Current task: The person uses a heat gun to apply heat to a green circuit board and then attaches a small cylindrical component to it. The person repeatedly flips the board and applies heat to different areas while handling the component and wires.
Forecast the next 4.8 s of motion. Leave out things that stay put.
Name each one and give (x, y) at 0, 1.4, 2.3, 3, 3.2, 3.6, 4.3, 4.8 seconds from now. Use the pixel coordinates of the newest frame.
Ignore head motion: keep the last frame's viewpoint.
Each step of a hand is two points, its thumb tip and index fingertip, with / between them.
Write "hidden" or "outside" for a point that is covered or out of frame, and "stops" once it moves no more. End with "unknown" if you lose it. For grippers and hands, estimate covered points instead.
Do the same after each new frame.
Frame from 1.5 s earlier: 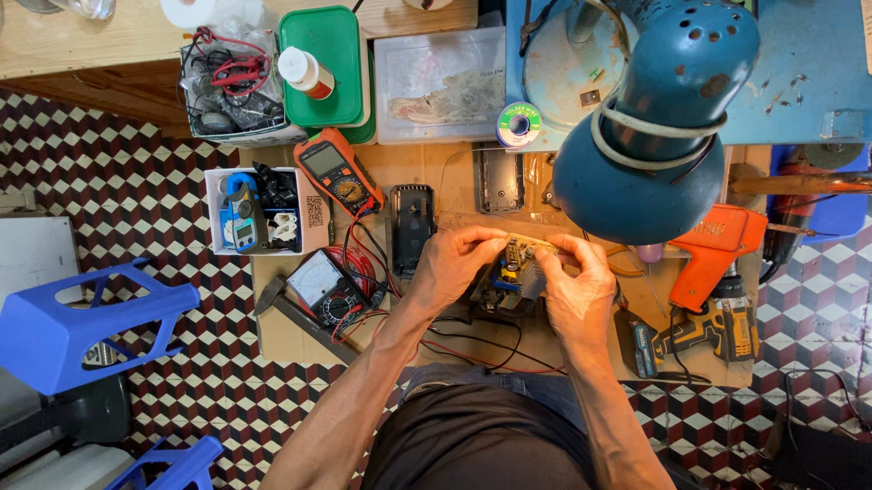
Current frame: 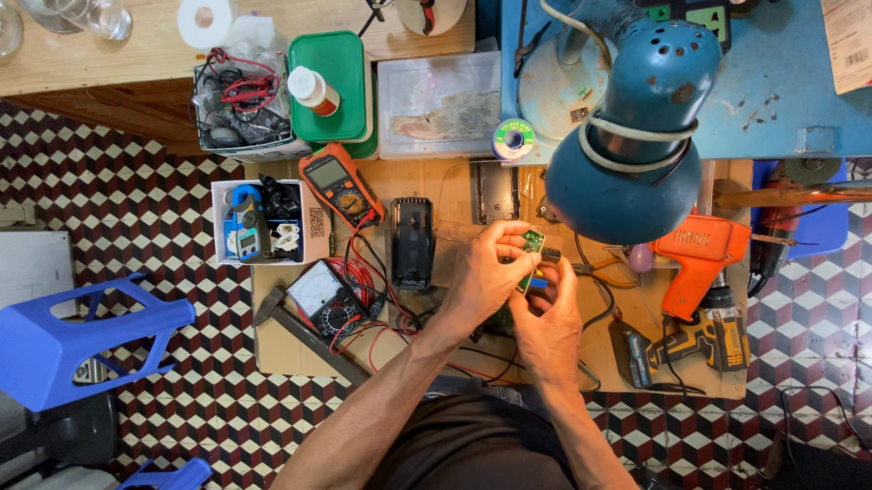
green circuit board: (527, 265) (505, 263) (516, 259) stops
orange soldering gun: (699, 253) (699, 253) (699, 253) (699, 253) (699, 253) (699, 253) (699, 253) (715, 238)
looped grey wire: hidden hidden hidden hidden hidden hidden (542, 316) (417, 285)
left hand: (537, 255)/(528, 226) (520, 227)/(512, 198) (354, 250)/(372, 254) (453, 290)/(452, 269) (440, 297)/(438, 277) (478, 312)/(481, 292) (559, 322)/(579, 312) (448, 291)/(459, 274)
right hand: (512, 288)/(555, 254) (601, 327)/(613, 302) (664, 296)/(646, 305) (623, 274)/(627, 282) (630, 281)/(633, 289) (632, 293)/(635, 293) (580, 350)/(584, 326) (692, 253)/(765, 244)

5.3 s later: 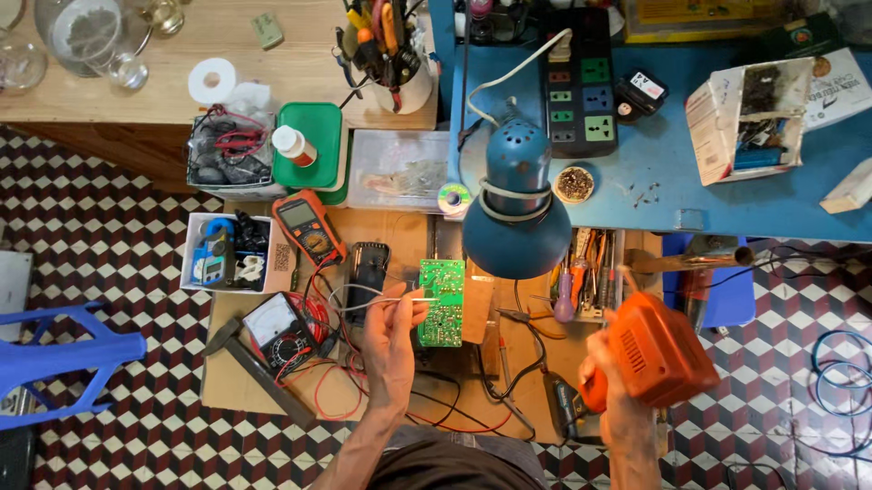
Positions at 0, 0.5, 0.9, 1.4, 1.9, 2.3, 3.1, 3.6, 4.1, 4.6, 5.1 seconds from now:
orange soldering gun: (651, 354) (636, 242) (631, 246) (634, 242) (559, 352) (552, 358) (533, 347) (529, 341) (523, 337) (534, 351) (524, 341)
looped grey wire: (371, 299) (375, 308) (381, 295) (386, 263) (411, 260) (426, 257) (411, 270) (416, 270) (424, 263) (426, 267) (427, 260)
left hand: (402, 303)/(403, 287) (407, 316)/(414, 300) (412, 302)/(418, 287) (410, 275)/(418, 263) (436, 265)/(436, 254) (443, 263)/(446, 256) (439, 276)/(436, 269) (443, 277)/(439, 269) stops
right hand: (595, 350)/(606, 329) (593, 251)/(607, 245) (591, 256)/(601, 256) (591, 252)/(603, 243) (515, 358)/(526, 347) (507, 364)/(512, 366) (490, 356)/(496, 362) (489, 352)/(496, 352) (485, 348)/(500, 321) (491, 357)/(503, 343) (484, 349)/(500, 323)

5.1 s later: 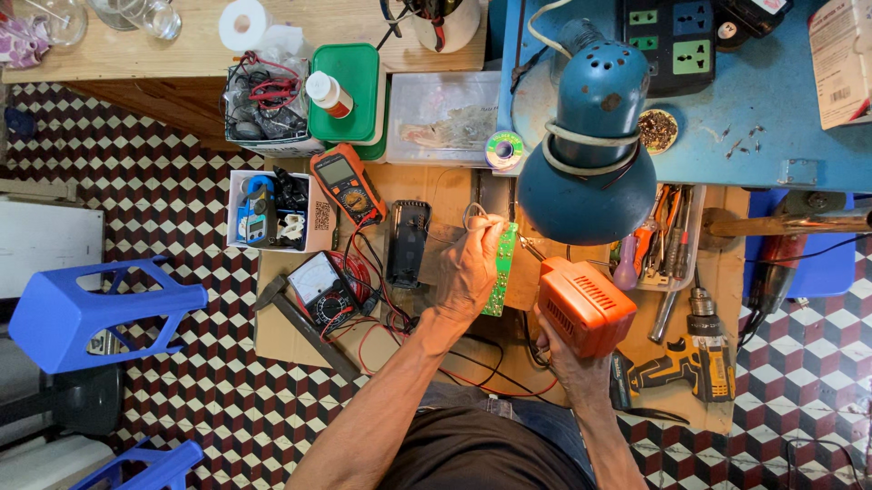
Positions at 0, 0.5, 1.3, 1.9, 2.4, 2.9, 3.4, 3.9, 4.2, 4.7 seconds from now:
looped grey wire: (477, 216) (481, 216) (483, 216) (485, 216) (489, 215) (495, 217) (498, 220) (513, 228) (505, 224) (497, 216)
left hand: (497, 228)/(495, 224) (498, 229)/(497, 221) (500, 230)/(498, 220) (500, 230)/(498, 220) (503, 230)/(502, 220) (507, 230)/(507, 220) (503, 233)/(507, 222) (513, 238)/(515, 230) (509, 236)/(506, 224) (506, 234)/(507, 223)
right hand: (538, 314)/(557, 287) (538, 316)/(558, 288) (537, 317)/(549, 305) (536, 314)/(547, 304) (538, 316)/(552, 295) (537, 316)/(548, 304) (536, 315)/(548, 302) (537, 314)/(547, 302) (536, 315)/(541, 308) (536, 317)/(539, 312)

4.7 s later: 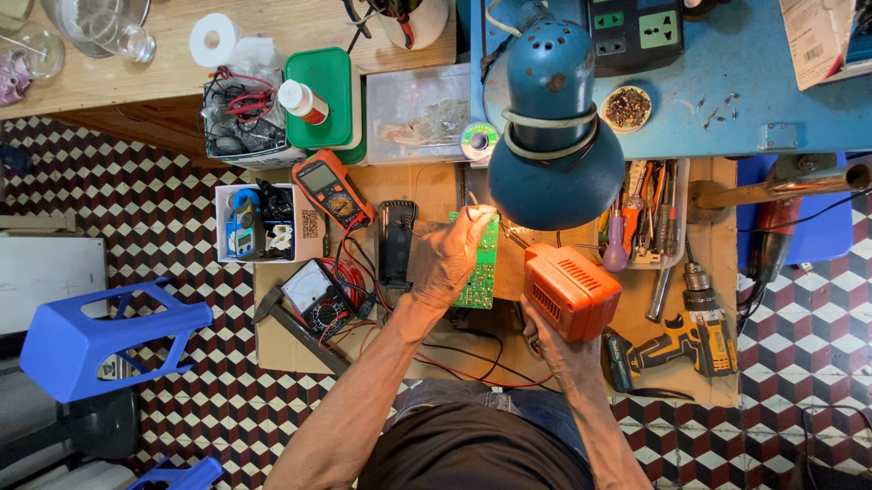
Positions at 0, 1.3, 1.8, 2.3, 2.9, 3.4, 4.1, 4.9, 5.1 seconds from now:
green circuit board: (480, 264) (480, 264) (480, 264) (480, 264) (480, 264) (480, 264) (480, 264) (473, 239) (475, 238)
orange soldering gun: (570, 291) (568, 292) (567, 289) (568, 295) (573, 308) (632, 297) (676, 251) (670, 255) (670, 255)
looped grey wire: (476, 206) (478, 209) (488, 212) (493, 222) (499, 230) (512, 234) (529, 239) stops
left hand: (486, 223)/(485, 211) (488, 223)/(487, 212) (490, 225)/(489, 212) (494, 228)/(488, 223) (497, 236)/(501, 224) (500, 237)/(501, 230) (507, 233)/(515, 218) (508, 261)/(454, 201) (480, 273)/(467, 205)
right hand: (525, 303)/(528, 298) (523, 304)/(528, 301) (523, 305)/(527, 294) (522, 305)/(526, 304) (527, 314)/(529, 315) (618, 312)/(654, 306) (651, 274)/(712, 264) (512, 227)/(517, 219) (513, 235)/(520, 236)

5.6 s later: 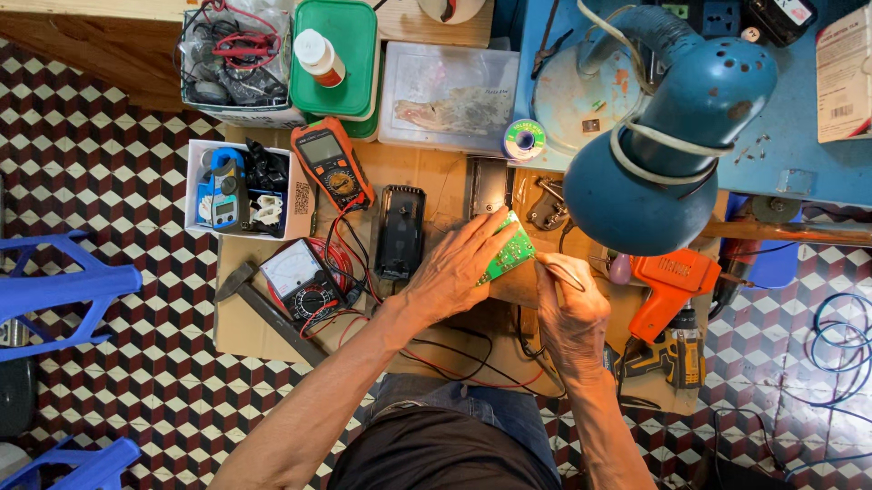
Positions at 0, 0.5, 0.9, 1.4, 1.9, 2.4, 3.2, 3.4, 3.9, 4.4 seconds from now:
green circuit board: (501, 252) (502, 248) (503, 249) (509, 260) (498, 265) (480, 240) stops
orange soldering gun: (673, 280) (673, 280) (673, 280) (673, 280) (673, 280) (680, 272) (741, 320) (737, 223) (726, 180) (739, 177)
looped grey wire: (564, 274) (573, 275) (598, 293) (576, 337) (523, 310) (441, 295) (437, 273) (442, 262) (455, 232) (478, 232)
left hand: (480, 282)/(514, 224) (502, 283)/(517, 222) (496, 282)/(513, 225) (507, 296)/(526, 239) (490, 305)/(491, 274) (462, 302)/(479, 285) (474, 281)/(473, 258) (474, 273)/(472, 251) (492, 242)/(495, 223) (507, 244)/(509, 232)
right hand: (541, 266)/(543, 255) (542, 258)/(550, 262) (565, 271)/(570, 264) (560, 306)/(565, 293) (525, 345)/(531, 339) (655, 309)/(682, 297) (689, 340)/(697, 300) (689, 252)/(698, 230) (693, 195)/(704, 184) (694, 189)/(695, 193)

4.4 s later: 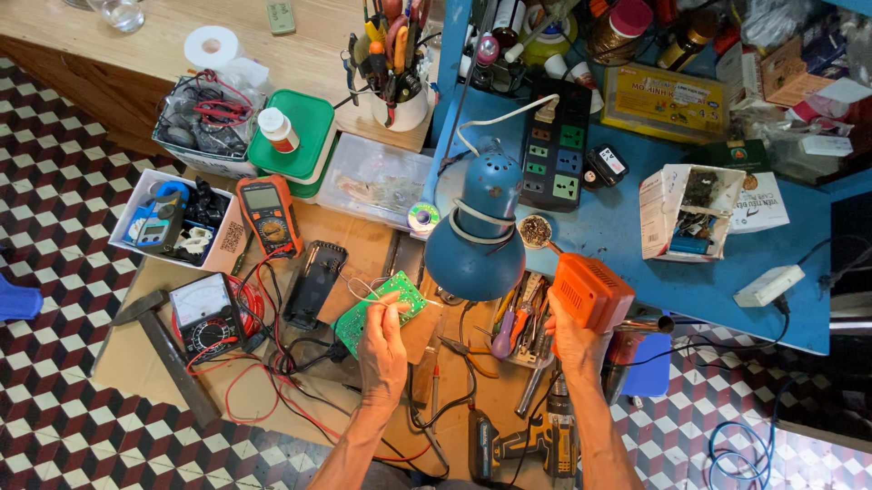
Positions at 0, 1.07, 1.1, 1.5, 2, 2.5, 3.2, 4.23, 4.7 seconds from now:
orange soldering gun: (590, 291) (527, 364) (525, 364) (516, 356) (506, 357) (502, 361) (495, 360) stops
looped grey wire: (371, 294) (339, 298) (340, 300) (375, 290) (379, 274) (387, 279) (393, 278) (400, 283) (415, 286)
left hand: (392, 308)/(398, 300) (385, 306)/(380, 298) (383, 305)/(381, 298) (402, 307)/(396, 301) (401, 296)/(397, 293) (406, 301)/(402, 296) (412, 299)/(406, 291) (415, 302)/(409, 294) (419, 305)/(415, 296)
right hand: (551, 292)/(555, 297) (481, 377)/(485, 387) (478, 379)/(480, 389) (467, 374)/(472, 383) (459, 371)/(463, 378) (459, 374)/(461, 380) (455, 375)/(460, 368) stops

